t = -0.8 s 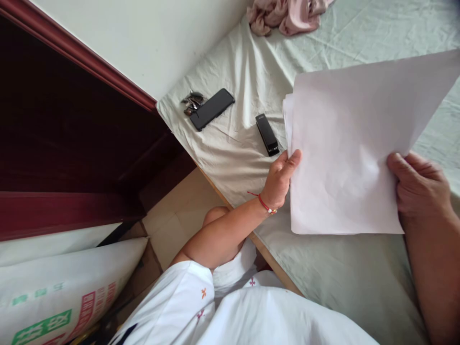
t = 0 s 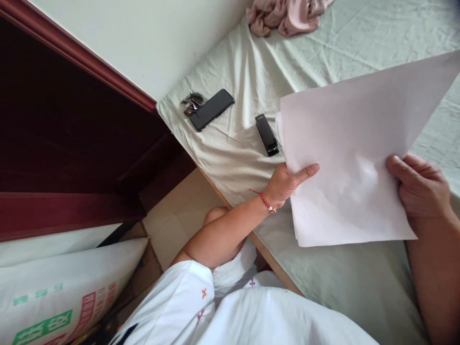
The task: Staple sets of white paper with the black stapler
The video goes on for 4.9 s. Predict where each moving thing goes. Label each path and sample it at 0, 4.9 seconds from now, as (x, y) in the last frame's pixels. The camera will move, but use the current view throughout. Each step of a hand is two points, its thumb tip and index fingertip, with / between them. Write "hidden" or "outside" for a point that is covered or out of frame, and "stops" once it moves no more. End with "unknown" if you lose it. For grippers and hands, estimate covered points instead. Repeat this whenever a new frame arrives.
left hand: (320, 165)/(317, 160) (261, 146)/(278, 143)

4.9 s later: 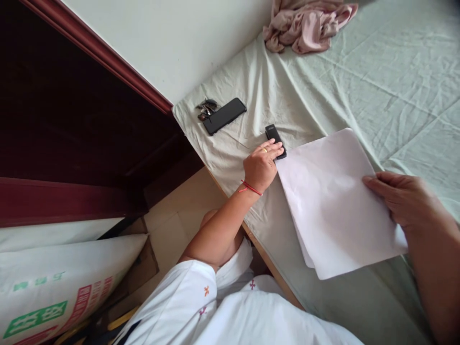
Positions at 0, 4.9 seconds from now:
left hand: (270, 153)/(287, 151) (323, 171)/(305, 171)

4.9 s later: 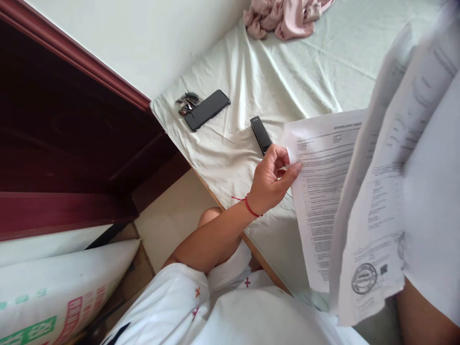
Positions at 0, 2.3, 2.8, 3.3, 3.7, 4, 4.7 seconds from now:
stack of white paper sheets: (370, 201) (359, 191) (353, 190) (355, 193) (348, 185) (342, 178) (335, 181)
left hand: (306, 164)/(290, 165) (286, 156)/(293, 158) (300, 164)/(289, 167) (297, 164)/(285, 168) (289, 158)/(280, 164) (281, 156)/(279, 160) (279, 140)/(285, 135)

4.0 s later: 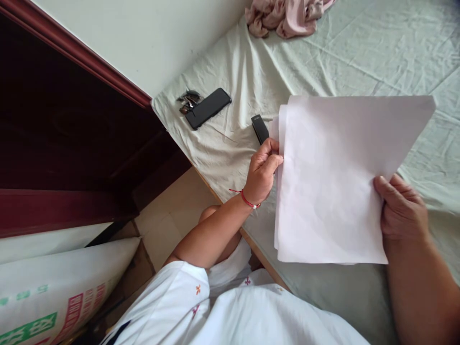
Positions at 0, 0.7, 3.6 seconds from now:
stack of white paper sheets: (341, 175) (335, 179) (342, 158)
left hand: (282, 154)/(279, 157) (280, 138)/(286, 133) (268, 173)/(270, 162)

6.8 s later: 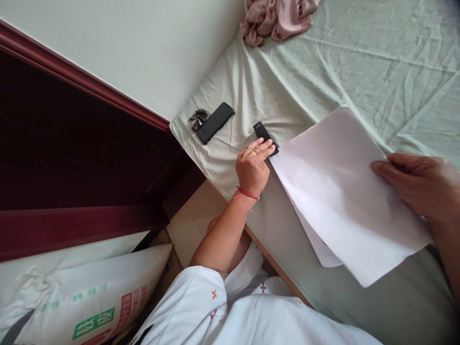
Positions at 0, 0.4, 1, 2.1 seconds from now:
stack of white paper sheets: hidden (351, 180) (353, 168) (350, 165)
left hand: (260, 155)/(278, 149) (259, 152)/(267, 143) (304, 166)/(294, 180) (299, 161)/(287, 174)

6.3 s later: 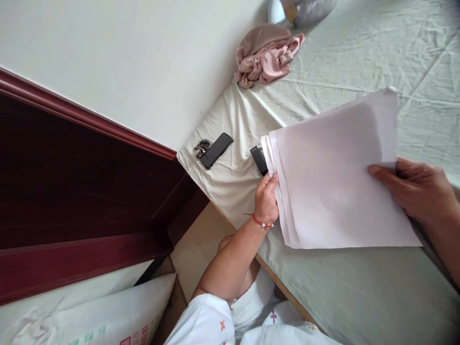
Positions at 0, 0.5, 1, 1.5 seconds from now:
right hand: (368, 170)/(365, 167) (370, 167)/(378, 168) stops

